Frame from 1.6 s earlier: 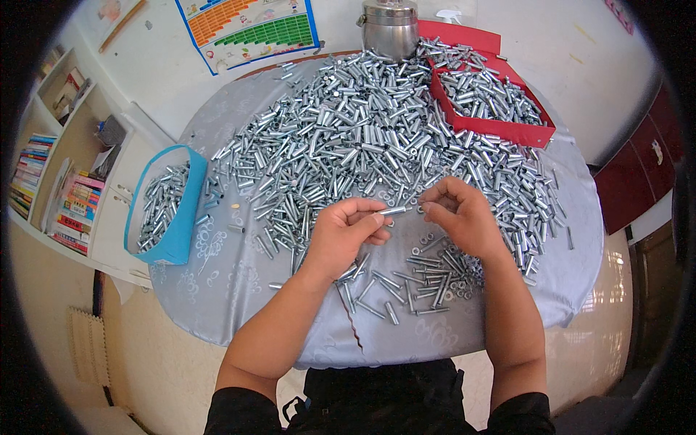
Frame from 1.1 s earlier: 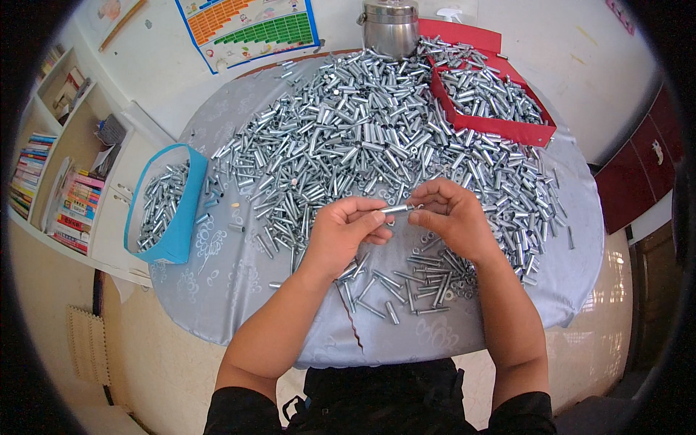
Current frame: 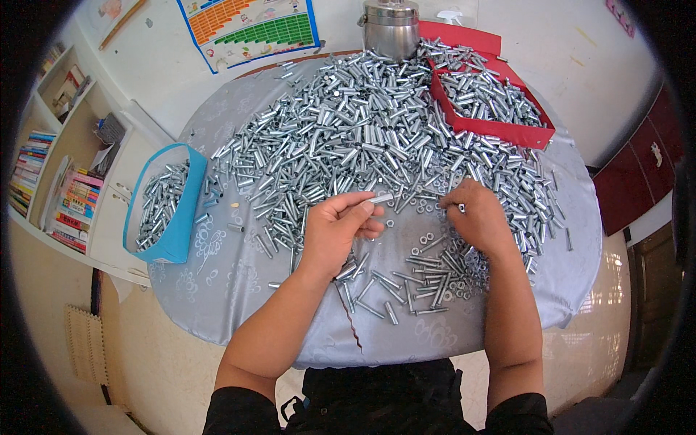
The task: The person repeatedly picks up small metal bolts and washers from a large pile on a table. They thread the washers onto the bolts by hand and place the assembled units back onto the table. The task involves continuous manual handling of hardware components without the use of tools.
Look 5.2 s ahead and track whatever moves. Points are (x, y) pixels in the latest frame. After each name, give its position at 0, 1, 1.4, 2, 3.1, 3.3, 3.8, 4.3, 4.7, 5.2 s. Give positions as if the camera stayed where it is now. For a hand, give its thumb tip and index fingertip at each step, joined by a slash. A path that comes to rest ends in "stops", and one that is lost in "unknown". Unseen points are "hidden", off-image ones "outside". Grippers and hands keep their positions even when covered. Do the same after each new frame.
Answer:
silver bolt with sleeve: (381, 199) (386, 204) (392, 209) (393, 212) (388, 208) (387, 207) (390, 207) stops
small hex nut: hidden hidden hidden hidden hidden (428, 240) (411, 205) stops
left hand: (368, 204)/(374, 195) (374, 211)/(379, 201) (378, 213)/(384, 204) (378, 216)/(386, 207) unknown
right hand: (452, 210)/(448, 205) (432, 215)/(433, 209) (417, 213)/(417, 207) (413, 215)/(413, 205) (437, 241)/(434, 234) (437, 242)/(433, 234) (416, 212)/(414, 202) (414, 212)/(411, 209) stops

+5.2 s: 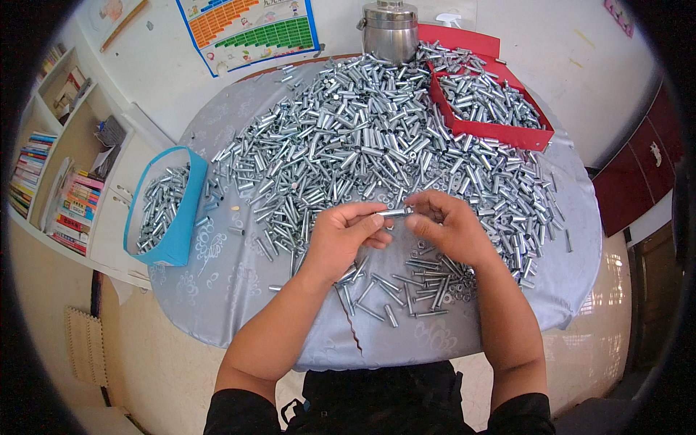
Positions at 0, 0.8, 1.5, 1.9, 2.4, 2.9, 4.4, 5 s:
silver bolt with sleeve: (393, 212) (393, 214) (393, 216) (402, 251) hidden hidden hidden hidden
silver threaded bolt: hidden hidden hidden hidden (425, 188) (432, 185) (392, 212) (383, 203)
left hand: (378, 218)/(385, 209) (379, 218)/(386, 209) (381, 223)/(386, 209) (362, 208)/(361, 190) (352, 201)/(353, 187) (346, 197)/(348, 186) (372, 213)/(372, 198) (364, 209)/(368, 201)
right hand: (411, 217)/(412, 216) (414, 215)/(412, 211) (412, 212)/(410, 215) (415, 224)/(415, 232) (437, 186)/(426, 190) (440, 184)/(432, 192) (408, 216)/(407, 209) (409, 212)/(407, 196)

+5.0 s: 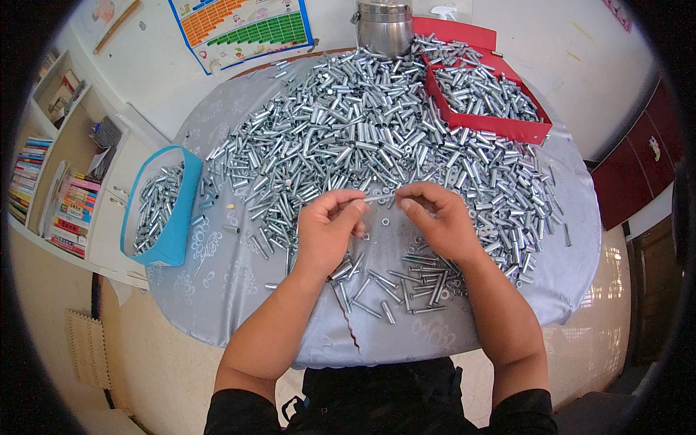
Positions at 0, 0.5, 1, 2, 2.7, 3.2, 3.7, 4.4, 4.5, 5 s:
silver threaded bolt: (378, 198) (366, 189) (372, 194) (382, 205) (384, 212) (377, 203) (377, 202) (379, 204) stops
silver metal sleeve: hidden hidden hidden (409, 205) (394, 210) (379, 203) (379, 202) (381, 204) stops
left hand: (360, 204)/(363, 196) (349, 198)/(352, 189) (355, 201)/(358, 192) (366, 209)/(369, 202) (379, 220)/(385, 206) (368, 210)/(373, 199) (366, 210)/(371, 197) (368, 210)/(373, 199) stops
right hand: (405, 207)/(403, 191) (405, 181)/(392, 164) (426, 211)/(415, 208) (416, 217)/(411, 201) (413, 212)/(410, 203) (435, 205)/(428, 200) (431, 210)/(426, 206) (416, 202)/(416, 197) (419, 201)/(417, 202) (409, 211)/(407, 206)

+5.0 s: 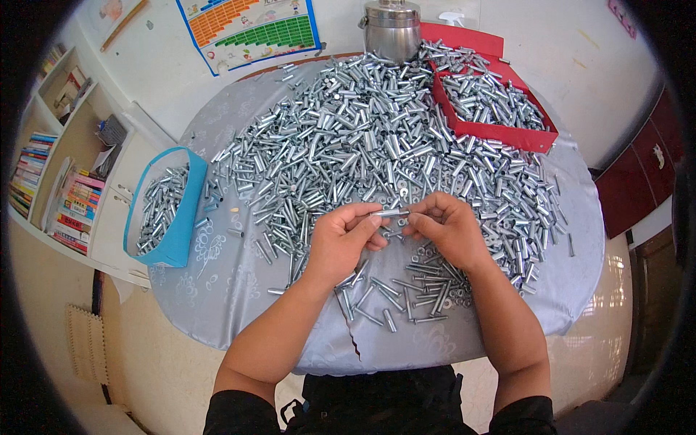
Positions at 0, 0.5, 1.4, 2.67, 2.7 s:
right hand: (414, 220)/(412, 215) (408, 225)/(404, 216) (425, 223)/(422, 217) stops

